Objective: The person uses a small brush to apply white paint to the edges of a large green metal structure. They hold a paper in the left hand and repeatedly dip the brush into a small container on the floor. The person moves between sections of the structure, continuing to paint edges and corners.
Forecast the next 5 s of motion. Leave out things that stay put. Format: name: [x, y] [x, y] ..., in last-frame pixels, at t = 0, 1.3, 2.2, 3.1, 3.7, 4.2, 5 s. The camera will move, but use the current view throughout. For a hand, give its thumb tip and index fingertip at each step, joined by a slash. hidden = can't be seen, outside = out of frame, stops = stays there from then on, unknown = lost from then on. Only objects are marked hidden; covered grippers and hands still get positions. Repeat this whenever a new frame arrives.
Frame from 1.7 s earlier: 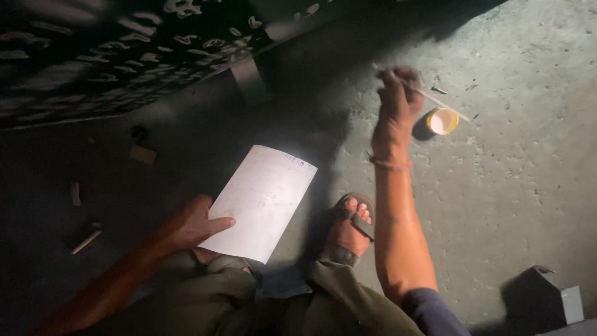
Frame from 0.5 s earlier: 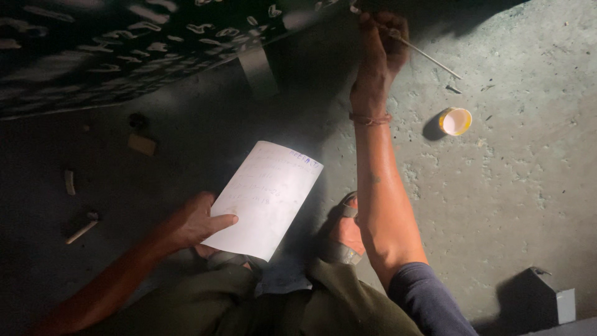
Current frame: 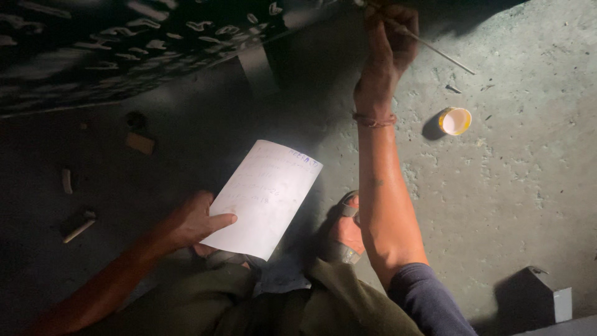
white paper with handwriting: [263, 200] [247, 200] [258, 199] stops
thin paintbrush: [416, 38] [504, 143] [430, 60] [430, 43] [431, 41] [437, 43] [427, 39]
left hand: [235, 216]/[219, 211] [223, 218]/[205, 224] [230, 215]/[213, 211] stops
right hand: [373, 19]/[381, 20] [461, 121]/[465, 126] [397, 35]/[404, 34] [387, 17]/[390, 17] [389, 18]/[392, 18] [384, 19]/[388, 20] [381, 19]/[386, 17]

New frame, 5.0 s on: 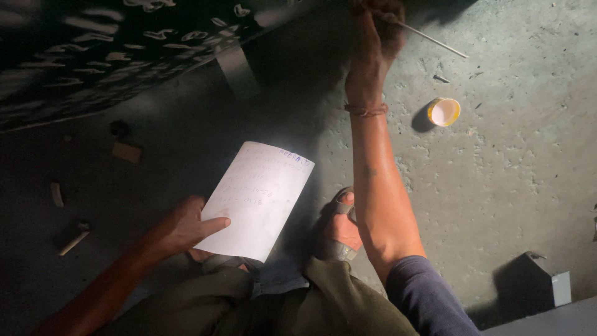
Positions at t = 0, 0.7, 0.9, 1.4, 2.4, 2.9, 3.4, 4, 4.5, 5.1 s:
thin paintbrush: [410, 29] [462, 93] [494, 144] [496, 138] [416, 37] [410, 33] [421, 33] [419, 29] [506, 122] [506, 136]
right hand: [362, 11]/[367, 9] [416, 60]/[418, 58] [458, 108]/[459, 114] [448, 115]/[451, 122] [368, 10]/[379, 13] [363, 13]/[373, 11] [368, 15]/[378, 8] [366, 13]/[379, 6] [449, 89]/[452, 93] [455, 115]/[457, 120]

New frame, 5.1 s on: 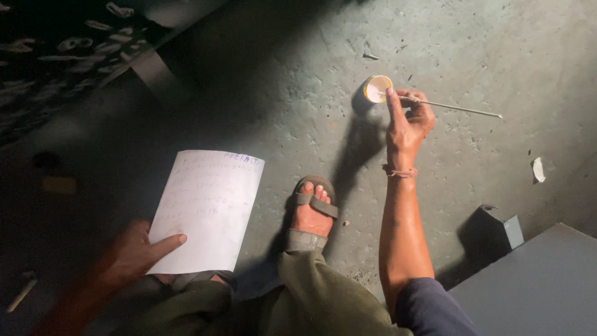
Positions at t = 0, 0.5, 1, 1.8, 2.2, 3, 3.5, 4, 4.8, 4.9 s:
thin paintbrush: [438, 105] [401, 88] [338, 6] [343, 3] [340, 5] [353, 1] outside outside stops
right hand: [390, 92]/[394, 96] [369, 74]/[369, 73] outside outside outside outside outside outside outside outside

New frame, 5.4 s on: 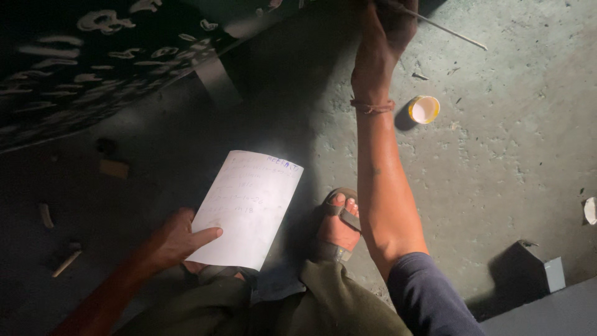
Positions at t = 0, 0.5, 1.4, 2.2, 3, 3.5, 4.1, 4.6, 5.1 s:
white paper with handwriting: [245, 209] [247, 210] [247, 209] [229, 203] [204, 182] outside hidden hidden hidden
thin paintbrush: [426, 20] [438, 15] [433, 15] [434, 156] [453, 108] hidden hidden [412, 150] [400, 182]
small yellow paint cup: [424, 110] [424, 110] [424, 110] [424, 110] [427, 111] [418, 96] [403, 73] [396, 122] [411, 146]
left hand: [222, 227]/[205, 230] [222, 229]/[204, 231] [222, 229]/[208, 228] [204, 224]/[189, 228] [162, 189]/[171, 168] outside outside unknown
right hand: [365, 6]/outside [369, 5]/outside outside [412, 129]/[456, 123] [406, 106]/[440, 95] unknown

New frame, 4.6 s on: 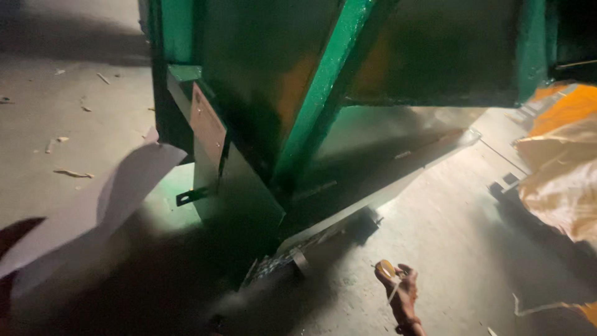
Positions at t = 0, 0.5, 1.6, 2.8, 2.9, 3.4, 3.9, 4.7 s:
white paper with handwriting: [98, 205] [112, 98] hidden hidden hidden hidden hidden outside
thin paintbrush: [396, 289] [403, 286] hidden hidden hidden hidden hidden outside
small yellow paint cup: [385, 271] [403, 259] hidden hidden hidden hidden hidden outside
left hand: [37, 240]/[54, 192] outside/[8, 144] unknown
right hand: [380, 269]/[401, 261] [389, 262]/[415, 257] outside unknown

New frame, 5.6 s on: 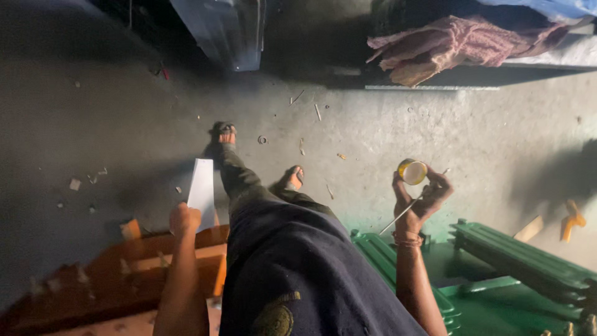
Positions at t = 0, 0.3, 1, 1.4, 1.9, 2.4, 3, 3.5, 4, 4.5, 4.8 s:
white paper with handwriting: [202, 189] [171, 156] [164, 132] [181, 121] [267, 108] [254, 101] [221, 94] [229, 92] [226, 93] [220, 90] [219, 82]
thin paintbrush: [413, 203] [387, 189] [351, 174] [360, 179] [427, 233] [466, 192] [441, 155] [439, 157] [432, 148] [426, 144] [421, 146]
small yellow paint cup: [412, 172] [391, 156] [361, 143] [375, 150] [440, 211] [476, 166] [455, 127] [454, 129] [447, 121] [439, 119] [433, 120]
left hand: [193, 208]/[188, 207] [157, 170]/[156, 168] [142, 140]/[146, 136] [164, 112]/[168, 109] [252, 105]/[258, 96] [230, 113]/[230, 113] [198, 97]/[199, 97] [204, 94]/[206, 95] [199, 95]/[201, 96] [196, 88]/[198, 90] [197, 79]/[202, 79]
right hand: [397, 178]/[432, 175] [375, 157]/[413, 163] [345, 144]/[380, 157] [356, 149]/[391, 165] [425, 204]/[456, 220] [458, 166]/[489, 180] [437, 127]/[472, 141] [432, 133]/[469, 141] [426, 122]/[462, 132] [416, 122]/[452, 129] [411, 125]/[447, 131]

